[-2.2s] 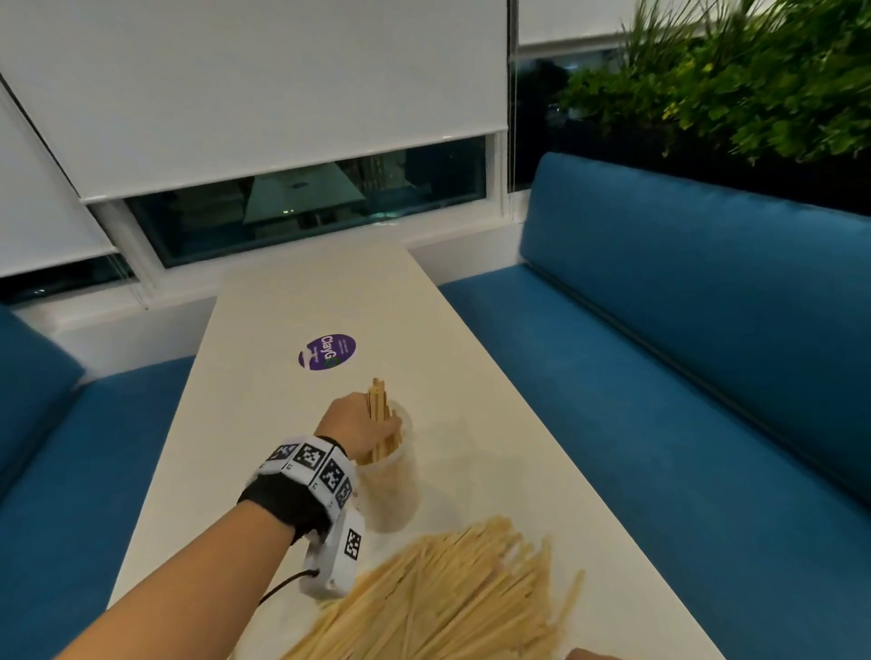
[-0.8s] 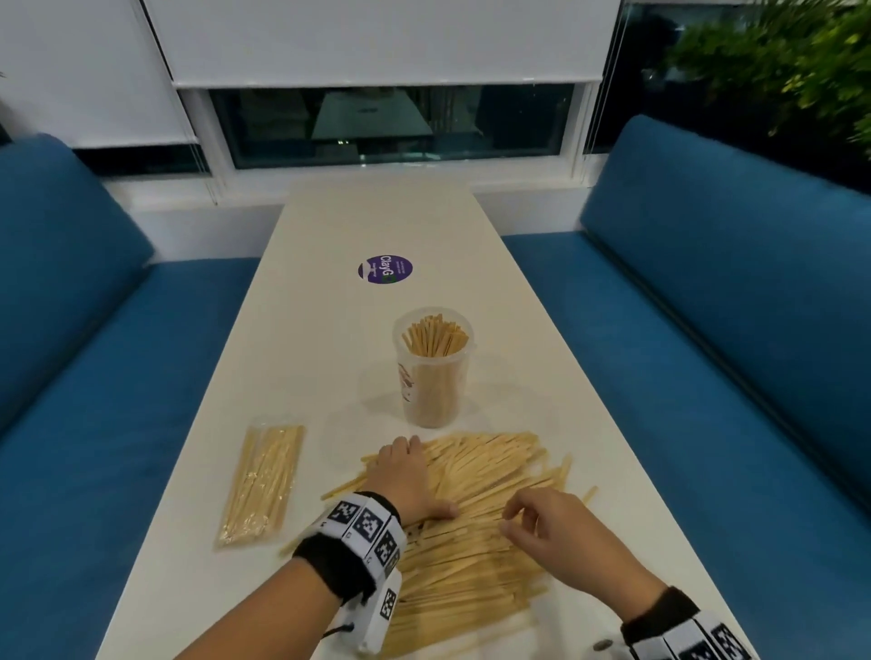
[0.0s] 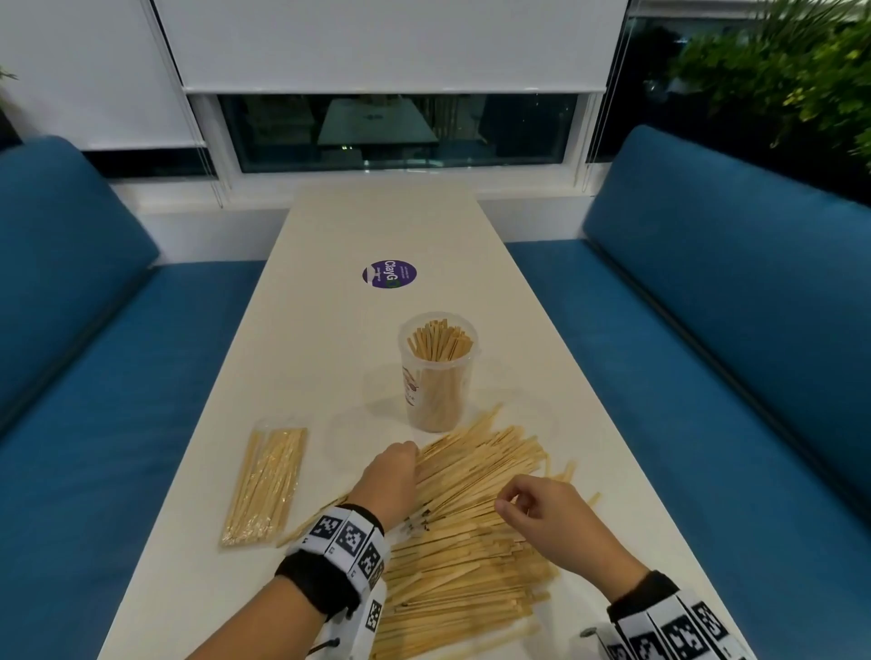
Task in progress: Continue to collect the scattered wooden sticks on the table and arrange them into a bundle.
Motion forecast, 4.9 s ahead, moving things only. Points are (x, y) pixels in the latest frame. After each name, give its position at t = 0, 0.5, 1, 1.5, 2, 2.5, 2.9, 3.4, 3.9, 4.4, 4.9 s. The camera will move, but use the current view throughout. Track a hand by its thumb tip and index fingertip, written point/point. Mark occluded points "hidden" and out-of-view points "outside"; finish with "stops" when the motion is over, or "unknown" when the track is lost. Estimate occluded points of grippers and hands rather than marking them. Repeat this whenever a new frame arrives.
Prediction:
bundle of wooden sticks: (438, 459) (420, 369) (420, 389) (411, 409) (426, 431) (449, 472) (452, 490) (506, 397) (464, 408) (408, 425) (328, 496)
left hand: (410, 465)/(417, 469) (418, 390)/(424, 390) (424, 374)/(440, 365) (427, 370)/(420, 348) (435, 388)/(441, 383) (449, 372)/(407, 332) (425, 359)/(444, 363) (367, 399)/(425, 410) (440, 452)/(470, 439) (423, 426)/(442, 426) (319, 443)/(345, 461)
right hand: (493, 498)/(495, 508) (432, 466)/(446, 434) (408, 442)/(399, 438) (398, 473)/(395, 478) (406, 477)/(391, 468) (412, 445)/(425, 477) (404, 448)/(437, 475) (492, 332)/(498, 387) (420, 385)/(438, 435) (390, 446)/(386, 451) (385, 508)/(381, 480)

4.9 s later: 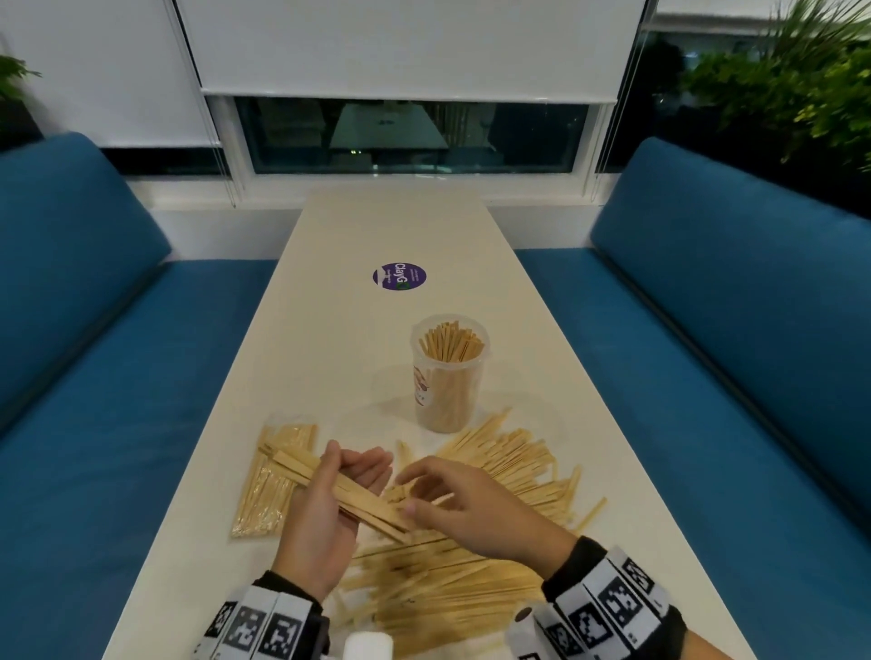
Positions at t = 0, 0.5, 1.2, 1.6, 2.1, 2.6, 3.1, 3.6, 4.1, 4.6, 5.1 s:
bundle of wooden sticks: (340, 490) (338, 532) (349, 525) (391, 486) (386, 442) (381, 421) (372, 414) (387, 406) (428, 406) (430, 408) (457, 438)
left hand: (333, 438)/(358, 456) (355, 471)/(371, 490) (382, 465)/(387, 491) (420, 436)/(427, 446) (418, 410)/(426, 432) (396, 395)/(421, 416) (383, 381)/(398, 401) (388, 364)/(410, 391) (458, 390)/(467, 404) (464, 407)/(464, 413) (482, 456)/(476, 468)
right hand: (397, 504)/(392, 477) (456, 542)/(447, 505) (482, 483)/(484, 491) (443, 457)/(439, 459) (403, 463)/(410, 468) (402, 461)/(408, 447) (407, 448)/(429, 441) (504, 426)/(473, 442) (460, 420)/(425, 416) (473, 416)/(425, 429) (428, 410)/(426, 349)

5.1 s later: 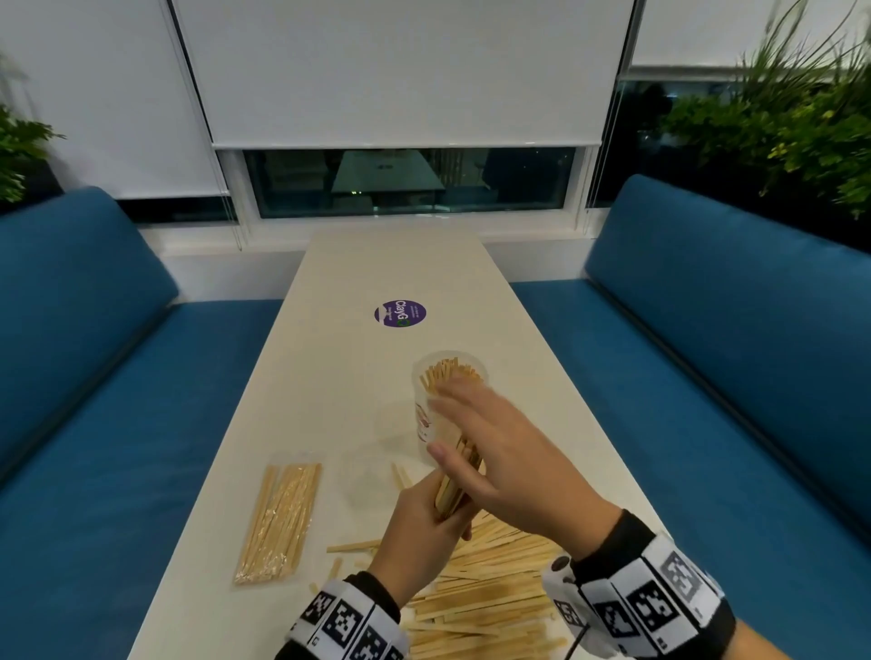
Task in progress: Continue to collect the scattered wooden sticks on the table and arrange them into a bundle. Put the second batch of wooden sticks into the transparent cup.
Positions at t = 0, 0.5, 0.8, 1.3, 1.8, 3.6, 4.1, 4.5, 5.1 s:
bundle of wooden sticks: (459, 474) (471, 457) (475, 448) (483, 414) (439, 448) hidden hidden hidden hidden
left hand: (483, 491)/(477, 504) (492, 484)/(487, 495) (491, 490)/(492, 440) (372, 404)/(423, 410) (397, 433)/(444, 428) unknown
right hand: (429, 448)/(426, 388) (426, 460)/(460, 394) (436, 451)/(443, 448) (460, 394)/(459, 394) (403, 433)/(409, 438) unknown

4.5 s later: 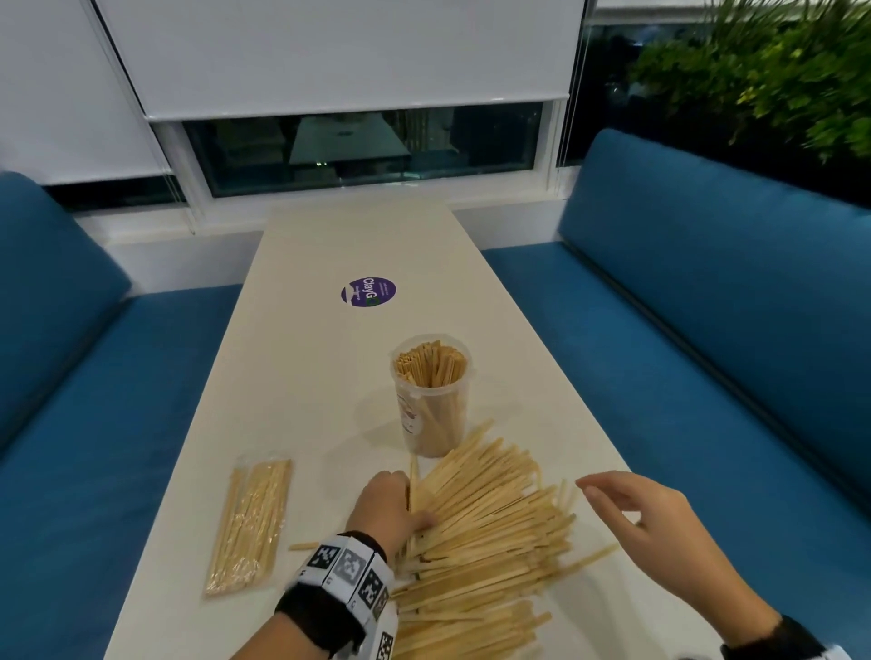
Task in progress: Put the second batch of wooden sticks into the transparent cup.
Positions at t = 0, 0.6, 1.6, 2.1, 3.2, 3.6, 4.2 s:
bundle of wooden sticks: hidden (419, 494) (446, 433) (468, 424) (429, 416) (394, 434) (408, 436)
left hand: (440, 514)/(411, 494) (411, 504)/(404, 494) (448, 481)/(440, 428) (432, 469)/(393, 444) (380, 478)/(401, 480) (379, 506)/(380, 540) (394, 503)/(395, 501)
right hand: (585, 492)/(570, 490) (552, 505)/(540, 509) (419, 427)/(386, 452) (464, 389)/(446, 422) (412, 389)/(401, 392) (399, 460)/(356, 438) (354, 420)/(368, 459)

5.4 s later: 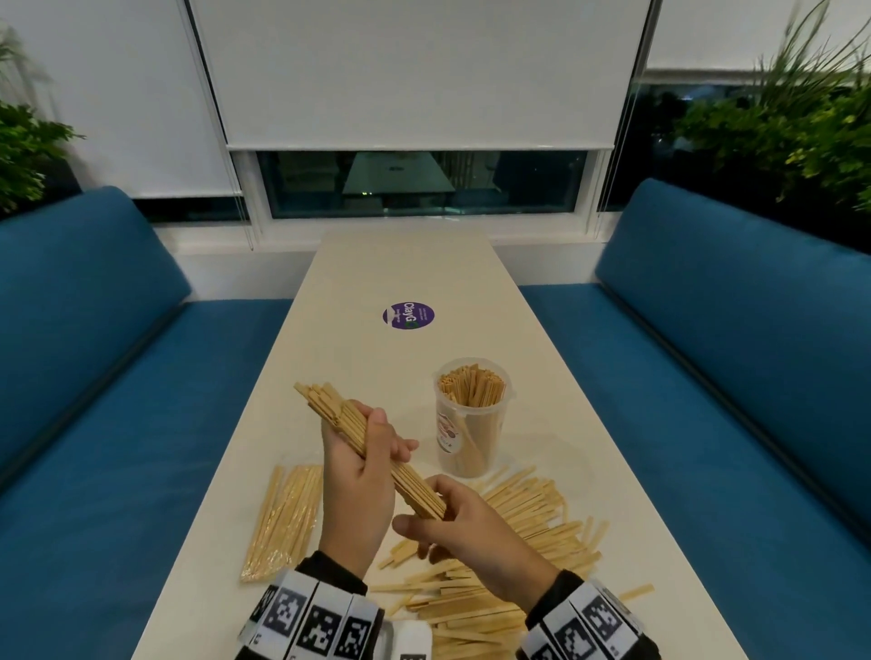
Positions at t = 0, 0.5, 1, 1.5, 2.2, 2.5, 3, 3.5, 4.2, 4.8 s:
bundle of wooden sticks: (370, 449) (411, 448) (422, 453) (387, 470) (358, 593) (377, 579) (410, 516) (381, 484) (413, 445) (430, 454)
left hand: (378, 410)/(380, 415) (435, 419)/(427, 420) (449, 454)/(449, 470) (416, 455)/(409, 481) (392, 551)/(379, 577) (414, 536)/(407, 559) (451, 473)/(451, 486) (397, 440)/(409, 460) (429, 419)/(441, 430) (463, 441)/(455, 436)
right hand: (388, 530)/(406, 508) (440, 446)/(399, 466) (465, 407)/(464, 340) (458, 450)/(449, 421) (493, 553)/(476, 540) (481, 515)/(463, 499) (428, 526)/(412, 488) (428, 502)/(410, 505) (446, 483)/(426, 491) (435, 458)/(405, 472)

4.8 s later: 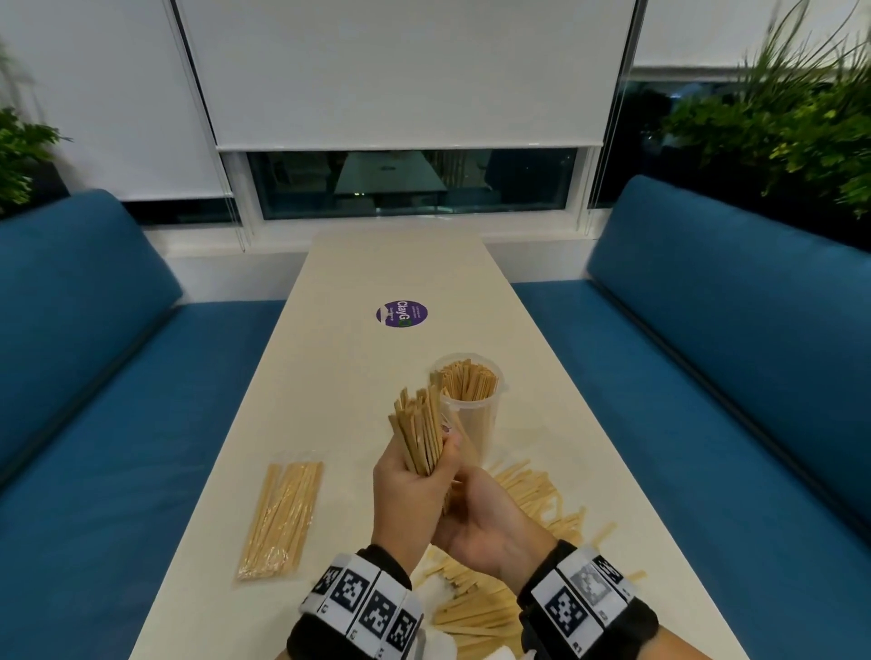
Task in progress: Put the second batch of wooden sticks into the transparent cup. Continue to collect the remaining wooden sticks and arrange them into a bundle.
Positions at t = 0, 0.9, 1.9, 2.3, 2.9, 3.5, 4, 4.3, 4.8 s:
bundle of wooden sticks: (423, 446) (437, 451) (440, 468) (444, 449) hidden hidden hidden hidden hidden
left hand: (456, 433)/(448, 429) (459, 463)/(460, 460) (403, 455)/(446, 453) (415, 466)/(446, 476) unknown
right hand: (429, 451)/(399, 466) (412, 452)/(448, 372) (404, 430)/(411, 453) (416, 418)/(429, 431) unknown

